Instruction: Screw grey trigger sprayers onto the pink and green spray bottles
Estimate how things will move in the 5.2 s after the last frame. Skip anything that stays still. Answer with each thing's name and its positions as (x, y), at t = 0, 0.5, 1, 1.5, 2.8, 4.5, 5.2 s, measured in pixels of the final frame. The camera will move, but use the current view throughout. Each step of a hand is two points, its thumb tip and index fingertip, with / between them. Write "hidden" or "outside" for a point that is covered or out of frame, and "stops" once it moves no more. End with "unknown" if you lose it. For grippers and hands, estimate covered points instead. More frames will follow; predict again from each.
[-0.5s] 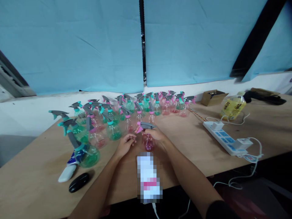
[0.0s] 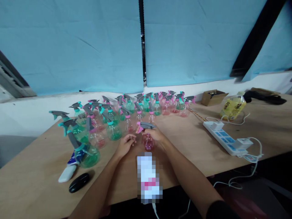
pink spray bottle with grey trigger: (148, 139) (148, 138) (148, 138) (159, 128) (165, 120) stops
green spray bottle with grey trigger: (87, 153) (87, 153) (87, 153) (87, 153) (87, 153) (111, 152) (144, 137)
left hand: (135, 139)/(136, 138) (135, 138)/(136, 138) (135, 139)/(136, 138) (136, 140)/(137, 137) (137, 140)/(138, 140) (113, 139)/(106, 133) (142, 128)/(137, 125)
right hand: (143, 132)/(141, 131) (144, 132)/(142, 132) (144, 132)/(143, 131) (157, 121)/(156, 118) (149, 129)/(147, 126) (139, 136)/(137, 135) (141, 133)/(136, 126)

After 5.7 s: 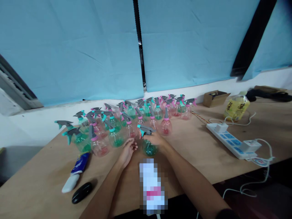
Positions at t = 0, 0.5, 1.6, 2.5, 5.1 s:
green spray bottle with grey trigger: (149, 144) hidden (148, 144) (152, 136) (183, 129)
left hand: (135, 141)/(134, 141) (138, 142)/(136, 143) (138, 143)/(136, 143) (124, 141)/(120, 138) unknown

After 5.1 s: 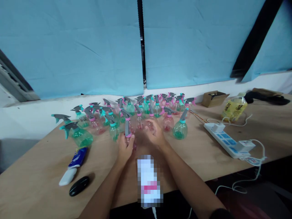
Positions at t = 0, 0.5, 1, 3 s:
right hand: (147, 128)/(146, 121) (140, 132)/(138, 125) (140, 134)/(137, 131) unknown

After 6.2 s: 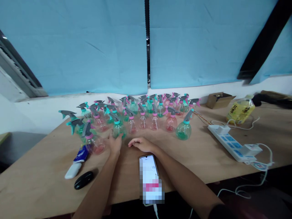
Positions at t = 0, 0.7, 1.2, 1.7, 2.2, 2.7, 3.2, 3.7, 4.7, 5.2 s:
green spray bottle with grey trigger: hidden (129, 133) (142, 137) (144, 139) (144, 140) (145, 140) (144, 141) (145, 141) (137, 140) (130, 139)
right hand: (133, 143)/(128, 146) (138, 133)/(137, 130) (140, 129)/(139, 119) (140, 134)/(137, 131) (138, 134)/(133, 130) (138, 134)/(132, 130) (138, 134)/(133, 130) (137, 134)/(134, 131) (137, 133)/(134, 129) (132, 138)/(130, 131)

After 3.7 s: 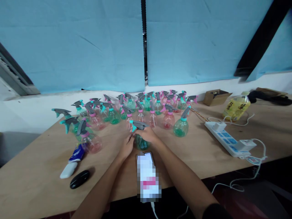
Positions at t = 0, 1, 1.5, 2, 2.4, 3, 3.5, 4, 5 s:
green spray bottle with grey trigger: (142, 139) (134, 138) (127, 137) (118, 133) (115, 132) (113, 129) stops
pink spray bottle with grey trigger: (130, 121) (130, 121) (130, 121) (130, 121) (130, 121) (130, 121) (130, 121) (134, 128) (143, 133)
left hand: (135, 134)/(138, 133) (132, 137)/(132, 141) (134, 142)/(133, 144) (128, 135)/(129, 137) (121, 132)/(122, 135) (126, 131)/(125, 128) (129, 130)/(125, 125) (130, 133)/(132, 131) (140, 138)/(138, 133)
right hand: (135, 132)/(131, 129) (134, 131)/(131, 127) (129, 137)/(127, 129) (129, 140)/(126, 132) (129, 141)/(124, 137) (136, 131)/(136, 125) (135, 130)/(138, 123) (133, 132)/(140, 120) (140, 129)/(136, 125)

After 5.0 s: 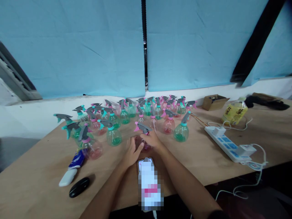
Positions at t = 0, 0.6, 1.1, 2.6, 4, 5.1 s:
pink spray bottle with grey trigger: (146, 139) (145, 141) (145, 141) (143, 139) (128, 131) (127, 129)
left hand: (141, 143)/(139, 137) (135, 137)/(135, 145) (137, 140)/(135, 147) (137, 140)/(136, 147) (132, 139)/(127, 136) (135, 139)/(133, 136)
right hand: (141, 134)/(137, 130) (140, 136)/(139, 134) (140, 136)/(139, 135) (139, 131)/(137, 127) (136, 134)/(136, 129) (139, 120)/(141, 113)

